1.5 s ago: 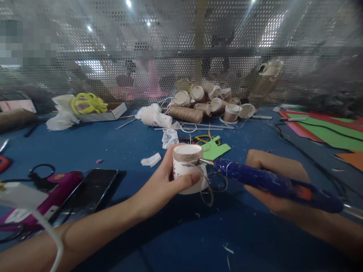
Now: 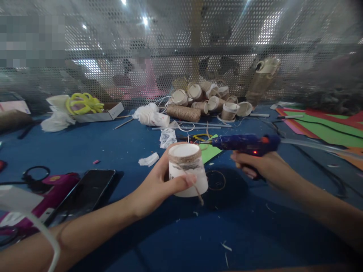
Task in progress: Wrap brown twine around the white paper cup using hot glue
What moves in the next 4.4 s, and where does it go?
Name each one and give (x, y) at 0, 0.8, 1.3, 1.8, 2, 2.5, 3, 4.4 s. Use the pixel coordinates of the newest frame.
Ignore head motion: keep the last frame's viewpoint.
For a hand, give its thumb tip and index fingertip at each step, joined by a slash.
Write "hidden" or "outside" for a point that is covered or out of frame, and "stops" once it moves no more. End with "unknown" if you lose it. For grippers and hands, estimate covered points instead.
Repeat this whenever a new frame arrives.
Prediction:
white paper cup: (187, 170) (185, 168) (187, 172) (188, 177) (190, 181) (193, 189) (195, 195) (199, 190)
blue hot glue gun: (248, 145) (222, 154) (216, 153) stops
brown twine strand: (199, 195) (199, 195) (211, 174) (214, 171) (216, 173) (217, 177) stops
left hand: (195, 175)/(192, 150) (202, 172)/(187, 141) (202, 172)/(190, 150) (205, 178)/(192, 156) (206, 181)/(194, 158) (206, 193)/(197, 164) (205, 198)/(203, 166) (215, 189)/(203, 159)
right hand: (228, 156)/(241, 169) (221, 163)/(226, 167) (228, 187)/(226, 202) (223, 176)/(225, 189) (222, 176)/(225, 190) (219, 179)/(226, 195) (216, 181)/(225, 196) (218, 184)/(215, 180)

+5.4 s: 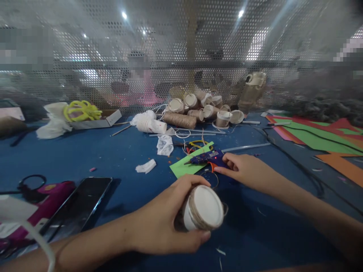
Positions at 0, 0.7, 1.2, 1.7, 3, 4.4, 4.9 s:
white paper cup: (201, 209) (189, 179) (188, 185) (182, 182) (180, 173) (178, 171) (179, 170)
blue hot glue gun: (212, 158) (229, 129) (250, 141) (257, 166) (251, 168) (257, 176) (258, 180)
left hand: (207, 240)/(209, 189) (203, 193)/(193, 161) (183, 179)/(191, 156) (179, 176)/(192, 160) (179, 168)/(183, 153) (188, 172)/(180, 151) (190, 174)/(181, 150)
right hand: (215, 167)/(229, 171) (231, 141)/(234, 140) (231, 157)/(232, 159) (225, 174)/(231, 173) (230, 172)/(237, 176) (231, 175)/(240, 178) (230, 177)/(240, 180)

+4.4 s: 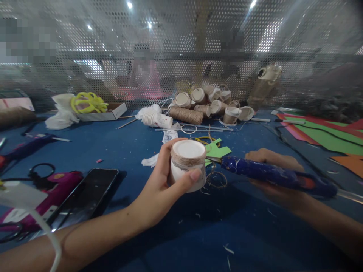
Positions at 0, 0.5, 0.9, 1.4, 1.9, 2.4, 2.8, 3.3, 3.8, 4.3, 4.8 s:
white paper cup: (188, 165) (188, 165) (187, 164) (187, 163) (189, 165) (188, 165) (188, 166) (189, 169) (190, 171) stops
blue hot glue gun: (272, 175) (274, 179) (272, 176) (271, 176) (276, 184) (271, 172) (275, 180) (270, 168) (275, 173) (246, 153) (227, 151)
left hand: (198, 168)/(190, 145) (200, 170)/(190, 144) (200, 168)/(189, 142) (199, 167)/(188, 143) (201, 171)/(192, 146) (198, 168)/(190, 144) (199, 170)/(191, 145) (193, 169)/(191, 147) (194, 169)/(194, 149) (198, 172)/(198, 151) (203, 170)/(199, 152)
right hand: (242, 173)/(252, 177) (242, 175)/(252, 179) (242, 171)/(252, 176) (240, 170)/(252, 176) (242, 173)/(253, 180) (242, 169)/(253, 175) (240, 176)/(254, 179) (243, 167)/(253, 174) (244, 170)/(256, 178) (232, 157)/(238, 158) (235, 156)/(229, 138)

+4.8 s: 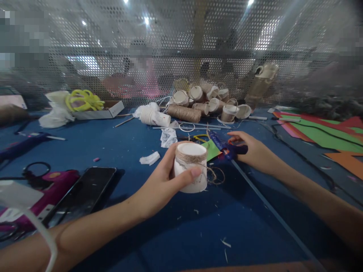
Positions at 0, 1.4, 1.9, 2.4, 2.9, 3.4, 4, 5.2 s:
white paper cup: (191, 168) (193, 167) (193, 170) (195, 177) (197, 180) (198, 182) (198, 185) (199, 187)
left hand: (200, 166)/(196, 149) (205, 172)/(196, 148) (205, 172)/(194, 144) (207, 177)/(196, 163) (208, 179)/(198, 165) (210, 180)/(200, 167) (209, 182)/(200, 168) (209, 179)/(203, 164)
right hand: (232, 154)/(226, 136) (228, 152)/(230, 152) (215, 189)/(216, 184) (222, 175)/(223, 182) (218, 174)/(221, 182) (216, 175)/(220, 183) (215, 177)/(221, 185) (213, 181)/(213, 177)

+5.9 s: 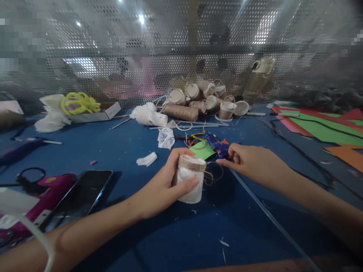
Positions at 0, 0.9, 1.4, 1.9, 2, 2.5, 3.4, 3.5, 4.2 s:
white paper cup: (190, 179) (191, 179) (191, 175) (183, 173) (182, 173) (183, 182) (184, 183) (185, 183) (189, 178)
blue hot glue gun: (219, 147) (238, 130) (239, 145) (225, 159) (225, 161) (221, 177) (228, 166) (233, 159) (243, 142)
left hand: (200, 175)/(194, 158) (201, 178)/(195, 157) (205, 179)/(196, 154) (187, 159)/(189, 157) (186, 157)/(189, 159) (187, 161)/(187, 164) (184, 162)/(188, 167) (186, 162)/(189, 167) (201, 186)/(197, 173)
right hand: (220, 159)/(233, 161) (231, 142)/(237, 143) (231, 148)/(232, 143) (226, 158)/(224, 152) (228, 158)/(223, 153) (244, 165)/(221, 159) (225, 163)/(225, 157) (226, 159)/(227, 155) (223, 149)/(230, 149)

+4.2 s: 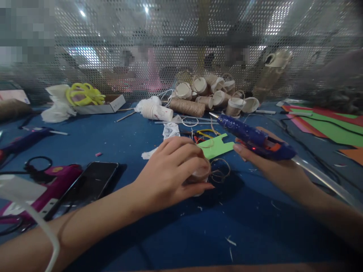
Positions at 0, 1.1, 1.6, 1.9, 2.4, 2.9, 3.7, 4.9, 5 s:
white paper cup: (197, 174) (191, 168) (190, 167) (193, 175) (192, 171) (173, 146) (186, 155) (203, 170) (202, 168)
blue hot glue gun: (256, 139) hidden (272, 149) (267, 152) (257, 158) (259, 159) (259, 178) (273, 169) (275, 168)
brown twine strand: (220, 171) (220, 171) (220, 171) (220, 171) (215, 172) (224, 186) stops
left hand: (210, 184)/(205, 170) (195, 153)/(194, 139) (208, 166)/(192, 139) (207, 176)/(197, 137) (206, 165)/(189, 133) (187, 136)/(166, 119) (203, 159)/(187, 142) (207, 161)/(213, 156) (206, 160)/(212, 156)

